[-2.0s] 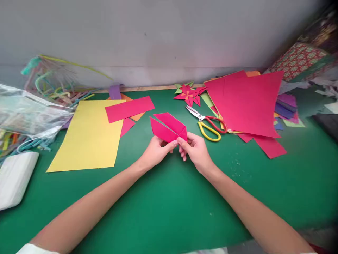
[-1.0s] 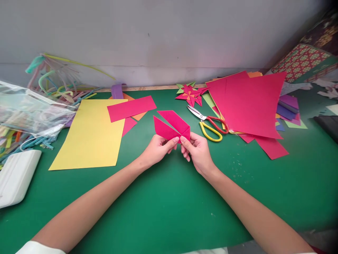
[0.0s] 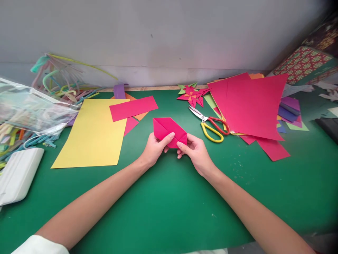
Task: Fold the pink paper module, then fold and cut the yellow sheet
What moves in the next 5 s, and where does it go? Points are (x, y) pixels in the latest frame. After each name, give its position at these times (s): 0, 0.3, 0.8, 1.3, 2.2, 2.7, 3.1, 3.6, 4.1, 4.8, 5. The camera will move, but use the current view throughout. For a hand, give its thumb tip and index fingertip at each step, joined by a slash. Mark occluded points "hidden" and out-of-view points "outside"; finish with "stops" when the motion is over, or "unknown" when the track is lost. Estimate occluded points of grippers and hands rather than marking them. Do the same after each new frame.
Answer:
folded pink paper module: (170, 132) (170, 133) (184, 131) (176, 136) (179, 140) (175, 136) (176, 139) (186, 129) (182, 129) (180, 127) (181, 127)
left hand: (175, 134)/(172, 140) (175, 133)/(171, 140) (182, 145)/(178, 141) (178, 152)/(186, 150) (175, 146)/(176, 145) (174, 135)/(176, 122) (172, 134)/(177, 124) (173, 129)/(174, 129) (181, 137)/(180, 141) (181, 136)/(179, 143) (181, 137)/(176, 143)
right hand: (177, 143)/(176, 140) (178, 140)/(179, 143) (193, 132)/(197, 138) (186, 135)/(188, 142) (181, 141)/(181, 143) (178, 142)/(178, 146) (175, 145)/(173, 147) (185, 136)/(183, 140) (181, 137)/(179, 139) (184, 136)/(182, 136) (182, 137)/(181, 135)

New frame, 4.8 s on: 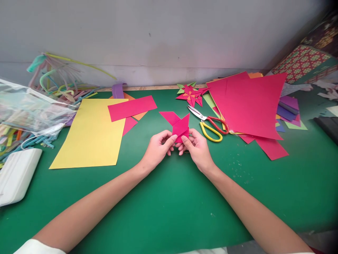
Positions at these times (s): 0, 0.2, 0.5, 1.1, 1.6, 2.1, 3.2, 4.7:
folded pink paper module: (179, 126) (179, 127) (180, 128) (183, 127) (182, 129) (173, 134) (176, 135) (184, 129)
left hand: (180, 136)/(177, 142) (180, 136)/(175, 143) (180, 136)/(175, 145) (182, 141)/(179, 146) (182, 142)/(176, 148) (177, 135)/(169, 144) (180, 137)/(172, 150) (183, 142)/(179, 146)
right hand: (182, 135)/(181, 136) (181, 137)/(180, 135) (182, 135)/(180, 138) (186, 132)/(185, 138) (184, 134)/(185, 140) (179, 139)/(178, 141) (181, 137)/(181, 140) (188, 131)/(189, 138)

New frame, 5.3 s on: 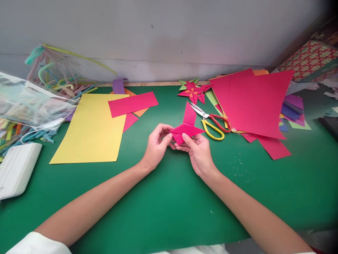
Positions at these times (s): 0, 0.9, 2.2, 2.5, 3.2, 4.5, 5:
folded pink paper module: (186, 128) (187, 127) (181, 128) (182, 129) (181, 131) (178, 131) (178, 132)
left hand: (175, 133)/(174, 131) (180, 134)/(180, 138) (183, 138)/(177, 144) (183, 139)/(177, 146) (183, 138)/(177, 143) (177, 134)/(174, 138) (176, 133)/(174, 135)
right hand: (183, 134)/(181, 132) (185, 132)/(186, 133) (183, 134)/(183, 138) (183, 134)/(182, 138) (185, 133)/(185, 141) (183, 134)/(182, 142) (182, 135)/(181, 143)

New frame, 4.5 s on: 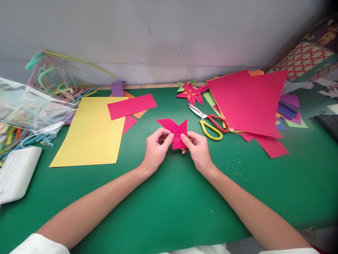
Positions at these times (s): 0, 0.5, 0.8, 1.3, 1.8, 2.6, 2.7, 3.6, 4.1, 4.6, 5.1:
folded pink paper module: (177, 132) (176, 133) (176, 133) (178, 131) (178, 131) (177, 129) (177, 129) (177, 131) (175, 130) (172, 146) (176, 135)
left hand: (175, 135)/(172, 139) (174, 134)/(173, 136) (175, 136)/(173, 134) (176, 138)/(181, 132) (174, 137)/(183, 132) (174, 137)/(182, 133) (174, 137)/(183, 133) (176, 136)/(171, 127) (178, 136)/(176, 136) (179, 143)/(178, 138) (177, 135)/(176, 127)
right hand: (181, 135)/(181, 143) (181, 136)/(180, 143) (180, 135)/(179, 142) (181, 136)/(179, 136) (182, 135)/(180, 138) (182, 135)/(178, 136) (182, 135)/(178, 136) (183, 135)/(179, 136) (185, 133)/(178, 136) (183, 136)/(180, 131) (188, 130)/(189, 125)

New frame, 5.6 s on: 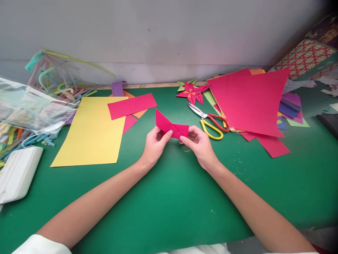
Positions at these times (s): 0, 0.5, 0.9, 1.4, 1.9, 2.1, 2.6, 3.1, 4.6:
folded pink paper module: (173, 129) (178, 129) (180, 128) (179, 132) (181, 129) stops
left hand: (174, 132)/(173, 129) (173, 132)/(168, 122) (174, 134)/(173, 127) (173, 134)/(173, 131) (176, 135)/(175, 128) (175, 135)/(173, 128) (179, 137)/(178, 122) (177, 134)/(177, 134) (175, 132)/(172, 127)
right hand: (180, 136)/(183, 135) (179, 137)/(181, 137) (178, 138)/(181, 137) (177, 139)/(177, 136) (181, 136)/(177, 133) (179, 137)/(177, 134) (182, 133)/(181, 132) (181, 134)/(182, 132) (179, 138)/(178, 135)

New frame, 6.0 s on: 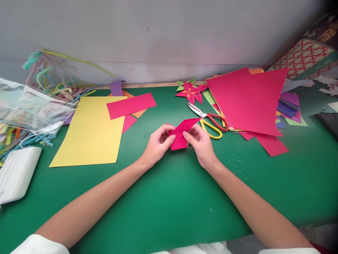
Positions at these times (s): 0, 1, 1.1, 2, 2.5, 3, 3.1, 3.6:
folded pink paper module: (181, 133) (183, 132) (183, 132) (181, 134) (183, 136) (184, 140) stops
left hand: (178, 135)/(177, 132) (178, 135)/(172, 121) (178, 136)/(175, 125) (176, 135)/(176, 132) (172, 134)/(177, 133) (174, 137)/(181, 136) (174, 138)/(182, 137) (177, 134)/(177, 139)
right hand: (182, 132)/(183, 130) (187, 129)/(188, 127) (189, 128)/(190, 128) (184, 132)/(184, 134) (192, 128)/(184, 129) (191, 130)/(182, 137) (184, 136)/(182, 138) (182, 137)/(179, 139)

